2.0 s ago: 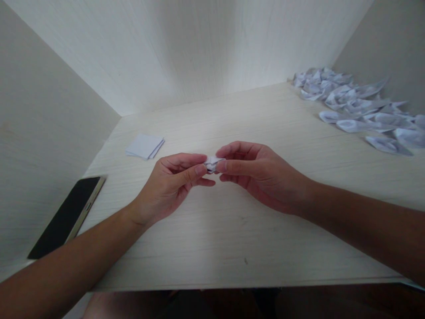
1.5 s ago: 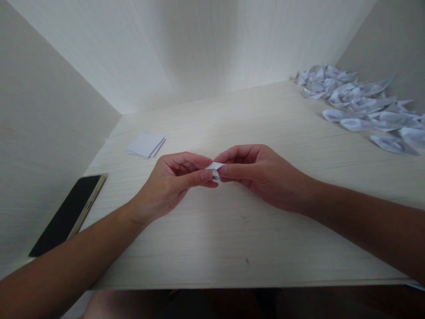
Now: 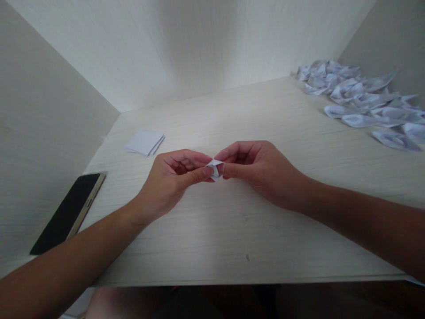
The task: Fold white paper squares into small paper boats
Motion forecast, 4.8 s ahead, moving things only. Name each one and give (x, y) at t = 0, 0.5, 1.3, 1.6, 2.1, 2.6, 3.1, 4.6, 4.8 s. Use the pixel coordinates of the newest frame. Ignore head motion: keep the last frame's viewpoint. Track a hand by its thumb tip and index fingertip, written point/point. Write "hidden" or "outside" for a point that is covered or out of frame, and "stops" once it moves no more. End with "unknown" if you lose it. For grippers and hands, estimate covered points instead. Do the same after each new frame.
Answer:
small folded white paper boat: (215, 167) (215, 167) (213, 164) (212, 163) (215, 162) (214, 162) (212, 162) (221, 175) (218, 175)
left hand: (217, 170)/(213, 161) (217, 169)/(210, 160) (215, 164)/(204, 158) (215, 165)/(208, 147) (212, 170)/(219, 162) (211, 169)/(218, 167) (209, 168)/(215, 167) (222, 183)/(226, 167) (221, 181)/(221, 163)
right hand: (209, 168)/(214, 165) (209, 169)/(214, 164) (211, 176)/(211, 170) (208, 174)/(210, 171) (215, 169)/(207, 174) (215, 168)/(206, 169) (216, 168)/(206, 162) (223, 182)/(227, 181) (221, 178)/(224, 179)

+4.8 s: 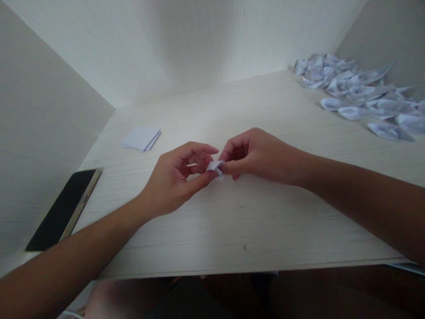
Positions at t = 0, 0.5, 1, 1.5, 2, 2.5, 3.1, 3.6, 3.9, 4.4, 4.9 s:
small folded white paper boat: (215, 167) (215, 174) (213, 168) (208, 165) (207, 161) (207, 162) (210, 162) (215, 168) (215, 175) (213, 183) (211, 182)
left hand: (218, 173)/(218, 155) (217, 177)/(216, 155) (219, 169)/(210, 153) (217, 165)/(201, 151) (216, 169)/(209, 153) (216, 167)/(211, 149) (211, 164)/(215, 163) (211, 173)/(207, 175) (210, 181)/(207, 179) (210, 188)/(205, 189) (211, 184)/(201, 187)
right hand: (218, 171)/(220, 171) (214, 173)/(218, 176) (215, 165)/(215, 168) (213, 166)/(211, 166) (201, 168)/(208, 161) (210, 170)/(213, 172) (215, 161)/(226, 175) (226, 166)/(221, 167) (230, 170)/(225, 176) (226, 177)/(229, 183) (213, 185)/(218, 176)

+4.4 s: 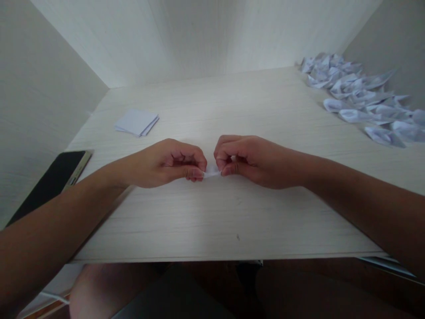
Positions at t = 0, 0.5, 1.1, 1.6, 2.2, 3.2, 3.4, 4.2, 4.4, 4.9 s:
small folded white paper boat: (212, 173) (211, 170) (209, 161) (210, 160) (210, 157) (212, 145) (212, 143) (212, 143) (210, 143) (208, 141)
left hand: (208, 177)/(203, 178) (212, 171)/(200, 175) (209, 173)/(206, 163) (217, 166)/(216, 162) (218, 159)/(212, 159) (213, 140)/(207, 146) (212, 139)/(208, 144) (211, 136)/(203, 131) (215, 144)/(206, 132) (216, 147)/(205, 123)
right hand: (225, 168)/(227, 174) (214, 172)/(219, 165) (214, 161)/(219, 153) (212, 159)/(221, 153) (217, 163)/(224, 151) (213, 148)/(210, 141) (212, 148)/(215, 135) (208, 155)/(205, 141) (206, 155)/(204, 142) (213, 148)/(201, 138)

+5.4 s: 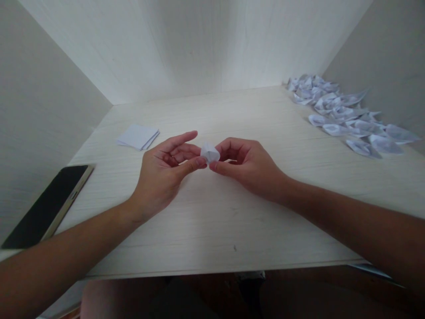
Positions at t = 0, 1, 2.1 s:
left hand: (209, 160)/(198, 134) (216, 165)/(210, 165) (214, 169)/(211, 173)
right hand: (203, 166)/(212, 160) (203, 166)/(219, 173) (206, 166)/(217, 173)

